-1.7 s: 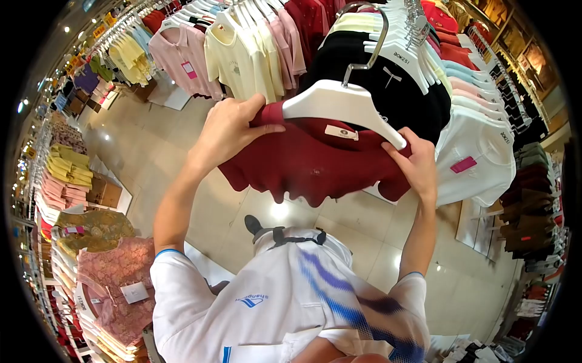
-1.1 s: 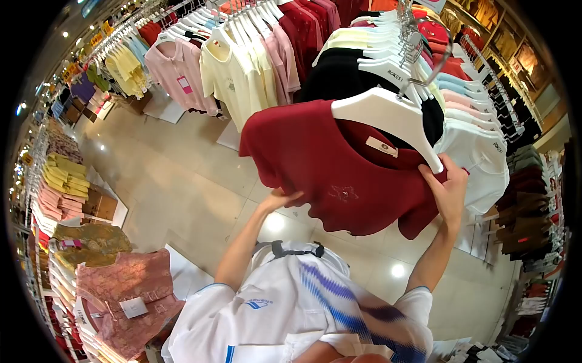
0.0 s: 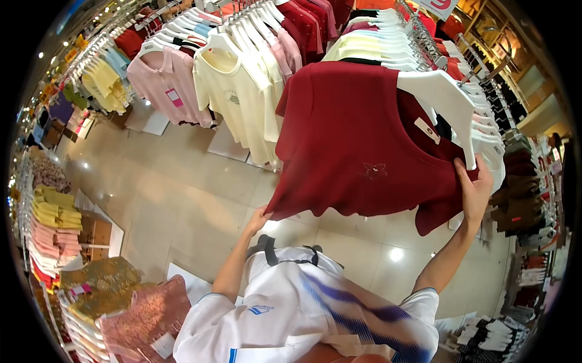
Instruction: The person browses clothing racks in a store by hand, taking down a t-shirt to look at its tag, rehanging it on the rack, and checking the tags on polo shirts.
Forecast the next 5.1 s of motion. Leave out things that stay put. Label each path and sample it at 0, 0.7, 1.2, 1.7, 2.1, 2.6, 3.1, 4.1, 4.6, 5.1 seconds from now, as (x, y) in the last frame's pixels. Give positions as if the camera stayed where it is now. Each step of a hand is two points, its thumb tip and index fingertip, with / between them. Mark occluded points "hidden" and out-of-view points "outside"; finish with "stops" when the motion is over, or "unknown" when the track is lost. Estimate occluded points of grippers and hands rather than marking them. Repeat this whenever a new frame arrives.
dark red t-shirt on a white hanger: (355, 154) (240, 145) (209, 106) (215, 116) (209, 108) (212, 110) (212, 124) (219, 131) (230, 133) (218, 132)
left hand: (273, 212)/(276, 206) (244, 210)/(243, 213) (220, 185)/(222, 187) (217, 186)/(222, 183) (208, 165)/(214, 163) (215, 162)/(216, 157) (195, 144)/(197, 144) (158, 117)/(168, 113) (204, 157)/(197, 157) (223, 151)/(224, 151)
right hand: (458, 160)/(465, 156) (280, 110)/(297, 107) (237, 66)/(250, 63) (243, 71)/(259, 65) (199, 186)/(204, 162) (227, 167)/(228, 162) (229, 143)/(234, 139) (282, 172)/(278, 167) (258, 158)/(244, 158) (253, 166)/(246, 164)

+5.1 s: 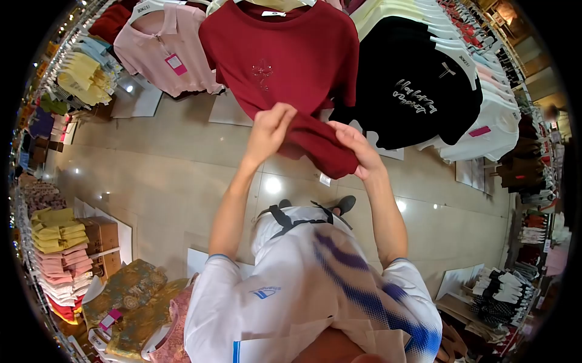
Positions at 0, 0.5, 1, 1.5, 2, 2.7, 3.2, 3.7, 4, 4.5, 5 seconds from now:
dark red t-shirt on a white hanger: (284, 86) (292, 95) (311, 79) (350, 78) (362, 69) (332, 56) (320, 52) stops
left hand: (294, 110)/(292, 110) (291, 81)/(288, 91) (329, 111)/(326, 105) (380, 158)/(379, 153) (393, 134)/(391, 131) (368, 117)/(369, 120) (360, 115)/(361, 117) (357, 111)/(357, 115) stops
right hand: (339, 127)/(322, 125) (327, 164)/(317, 156) (359, 148)/(345, 139) (388, 144)/(374, 139) (398, 143)/(394, 128) (371, 129)/(372, 121) (359, 128)/(362, 121) stops

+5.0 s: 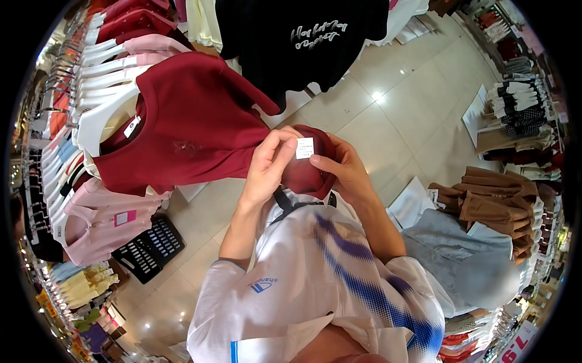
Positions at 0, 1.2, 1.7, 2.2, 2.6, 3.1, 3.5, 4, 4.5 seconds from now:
left hand: (295, 140)/(301, 144) (303, 165)/(301, 156) (311, 161)/(296, 132) (316, 163)/(304, 133) (308, 153)/(300, 130) (300, 138)/(298, 143) stops
right hand: (313, 158)/(307, 136) (308, 144)/(305, 123) (310, 137)/(305, 121) (316, 134)/(308, 123) (316, 132)/(310, 119) (311, 130)/(311, 113) (310, 137)/(310, 115) (311, 138)/(311, 116) (319, 139)/(317, 119)

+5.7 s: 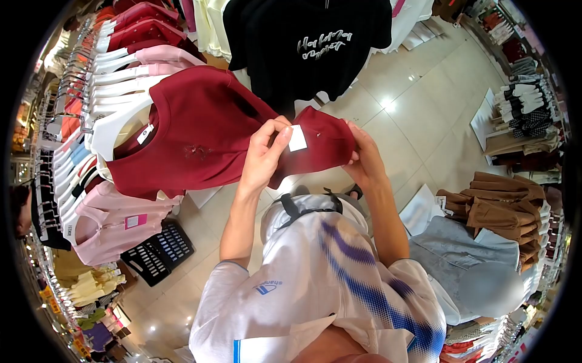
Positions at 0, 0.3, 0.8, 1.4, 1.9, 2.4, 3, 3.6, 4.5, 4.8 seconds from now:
dark red t-shirt on a white hanger: (212, 138) (212, 136) (212, 135) (210, 139) (213, 141) (212, 143) (204, 147) (211, 153) (223, 146) (252, 146)
left hand: (292, 129)/(291, 138) (288, 126)/(289, 135) (276, 111)/(277, 119) (296, 135)/(278, 125) (286, 146)/(281, 144) (293, 159)/(288, 164) (286, 198)/(284, 199) (290, 191)/(289, 190) (290, 173)/(283, 167) (304, 166)/(296, 164)
right hand: (351, 123)/(337, 124) (332, 133)/(321, 133) (328, 141)/(323, 143) (340, 132)/(336, 134) (338, 121)/(331, 120) (336, 132)/(332, 137) (299, 154)/(289, 158) (317, 160)/(307, 159) (357, 121)/(352, 117) (391, 154)/(392, 152)

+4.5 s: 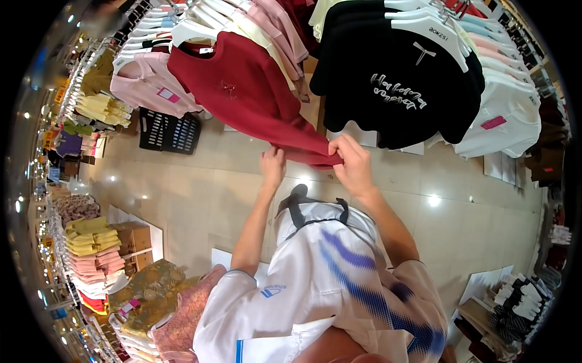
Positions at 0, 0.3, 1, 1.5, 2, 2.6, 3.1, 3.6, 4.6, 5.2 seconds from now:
dark red t-shirt on a white hanger: (247, 98) (251, 111) (257, 104) (259, 102) (255, 94) (254, 98) (255, 96) (251, 99) (275, 123) (348, 183)
left hand: (284, 159)/(283, 150) (291, 161)/(286, 155) (220, 165)/(220, 162) (224, 167)/(225, 166) (232, 93)/(229, 97) (197, 21)/(196, 37) (204, 22)/(205, 38) (203, 23)/(199, 32) (254, 60)/(254, 60) (351, 150)/(348, 150)
right hand: (339, 161)/(334, 153) (316, 196)/(308, 191) (376, 130)/(370, 115) (364, 145)/(364, 138) (319, 172)/(324, 166) (318, 180)/(322, 176) (313, 182)/(316, 176) (314, 183)/(319, 179) (372, 155)/(392, 124) (396, 159)/(409, 145)

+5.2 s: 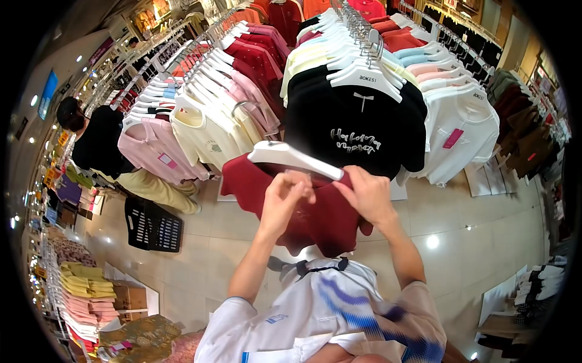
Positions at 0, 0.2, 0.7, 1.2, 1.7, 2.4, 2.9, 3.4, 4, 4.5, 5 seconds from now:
dark red t-shirt on a white hanger: (305, 209) (324, 204) (337, 175) (351, 151) (356, 148) (344, 165) (296, 131) (253, 72) (253, 31) (265, 58) (259, 64)
left hand: (298, 180)/(298, 182) (273, 195)/(269, 198) (285, 171)/(281, 161) (305, 212)/(305, 208) (296, 214)/(300, 216) (300, 226)/(298, 224) (237, 165)/(233, 164) (229, 72)/(231, 70) (253, 62)/(255, 56) (241, 65)/(235, 56) (241, 65)/(232, 58)
right hand: (339, 184)/(348, 171) (377, 177)/(385, 165) (422, 152)/(428, 142) (452, 131)/(456, 124) (455, 130)/(458, 126) (422, 133)/(430, 123) (343, 100)/(355, 90) (277, 16)/(295, 9) outside (248, 14)/(260, 7) (240, 37)/(250, 33)

